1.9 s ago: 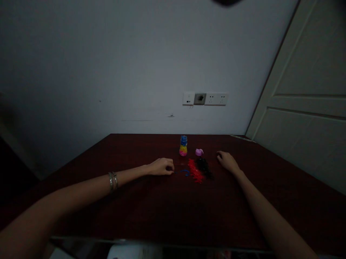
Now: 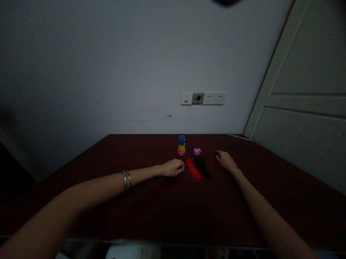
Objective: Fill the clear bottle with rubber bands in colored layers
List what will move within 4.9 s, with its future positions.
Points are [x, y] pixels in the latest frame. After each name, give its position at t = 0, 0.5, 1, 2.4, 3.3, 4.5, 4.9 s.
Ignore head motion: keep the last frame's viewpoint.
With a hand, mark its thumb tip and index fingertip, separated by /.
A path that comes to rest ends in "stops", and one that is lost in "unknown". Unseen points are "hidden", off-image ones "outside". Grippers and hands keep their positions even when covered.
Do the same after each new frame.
small bunch of blue rubber bands: [183, 170] [180, 164] [181, 133] hidden hidden hidden hidden
left hand: [183, 170]/[183, 172] [178, 164]/[178, 166] [178, 133]/[179, 134] unknown
right hand: [217, 155]/[214, 153] [217, 155]/[214, 153] [217, 155]/[214, 153] [216, 156]/[214, 153] [200, 152]/[196, 151] [184, 171]/[183, 174] [183, 172]/[182, 174]

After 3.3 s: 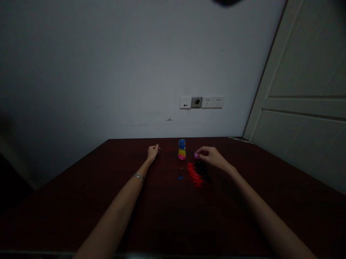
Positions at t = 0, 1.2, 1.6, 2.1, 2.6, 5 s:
blue rubber band: [180, 178] [180, 178] [180, 176] [187, 139] [183, 139] hidden
left hand: [158, 144]/[160, 150] [158, 145]/[161, 151] [158, 145]/[160, 151] [158, 145]/[161, 151] [158, 145]/[161, 151] [184, 157]/[186, 152]
right hand: [201, 156]/[197, 155] [185, 176]/[184, 179] [184, 177]/[184, 179] [190, 140]/[189, 141] [185, 140]/[183, 140] unknown

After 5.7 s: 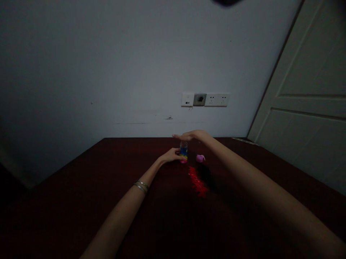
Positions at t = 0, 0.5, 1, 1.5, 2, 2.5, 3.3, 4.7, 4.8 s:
small bunch of red rubber bands: hidden hidden hidden hidden hidden hidden [195, 179] [183, 140] [183, 141]
left hand: [185, 160]/[186, 155] [185, 160]/[187, 155] [185, 160]/[186, 155] [185, 162]/[187, 154] [186, 142]/[183, 142] [201, 189]/[201, 183] [193, 180]/[197, 181] [183, 141]/[186, 141] [183, 141]/[186, 141]
right hand: [172, 137]/[180, 145] [169, 140]/[177, 148] [174, 139]/[182, 147] [193, 132]/[193, 141] [214, 151]/[214, 158] [215, 153]/[214, 159] stops

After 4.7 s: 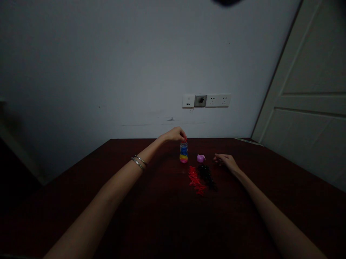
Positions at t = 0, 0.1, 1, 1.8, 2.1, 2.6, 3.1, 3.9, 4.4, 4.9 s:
small bunch of red rubber bands: [184, 140] [184, 141] [184, 149] [184, 149] [184, 149] [184, 149] [184, 149] hidden hidden hidden
small bunch of red rubber bands: hidden hidden hidden hidden [193, 168] [193, 167] [193, 163] [184, 138] [185, 141] [185, 145]
left hand: [184, 141]/[186, 141] [184, 141]/[186, 141] [174, 145]/[175, 146] [169, 152]/[171, 152] stops
right hand: [215, 154]/[214, 160] [215, 154]/[215, 160] [215, 157]/[212, 159] [194, 167]/[191, 165] [195, 170]/[192, 167] [196, 169]/[194, 169] [197, 163]/[195, 165] [187, 138]/[186, 139] stops

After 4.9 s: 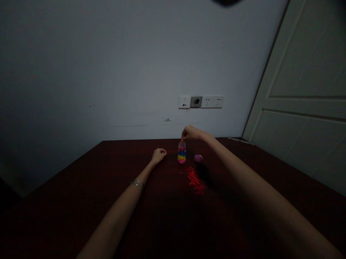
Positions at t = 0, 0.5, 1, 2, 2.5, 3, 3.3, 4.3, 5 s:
small bunch of red rubber bands: hidden hidden hidden hidden [193, 177] [192, 177] [192, 174] [181, 138] [181, 142]
left hand: [165, 154]/[167, 154] [165, 154]/[167, 154] [163, 151]/[164, 151] [189, 177]/[190, 173] [191, 181]/[193, 178] [189, 179]/[191, 179] [190, 175]/[191, 175] [180, 140]/[181, 140] [179, 141]/[180, 141]
right hand: [183, 141]/[182, 140] [189, 138]/[188, 139] [218, 162]/[214, 159] stops

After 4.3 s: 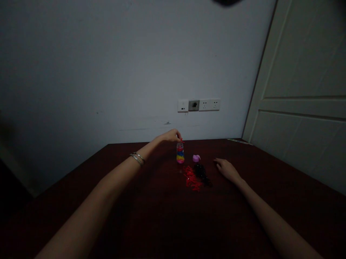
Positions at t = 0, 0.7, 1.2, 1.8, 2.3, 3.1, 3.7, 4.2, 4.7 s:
small bunch of red rubber bands: hidden hidden hidden hidden hidden [190, 172] [190, 171] [187, 168] [185, 146]
left hand: [179, 142]/[180, 142] [178, 142]/[180, 142] [176, 139]/[174, 141] [159, 149]/[158, 154] [159, 150]/[158, 154] [158, 151]/[159, 155] stops
right hand: [217, 164]/[213, 161] [217, 164]/[213, 161] [217, 164]/[213, 161] [217, 162]/[214, 159] [190, 165]/[187, 165] [192, 175]/[190, 172] [193, 173]/[190, 174] [190, 169]/[188, 169] [186, 147]/[186, 147]

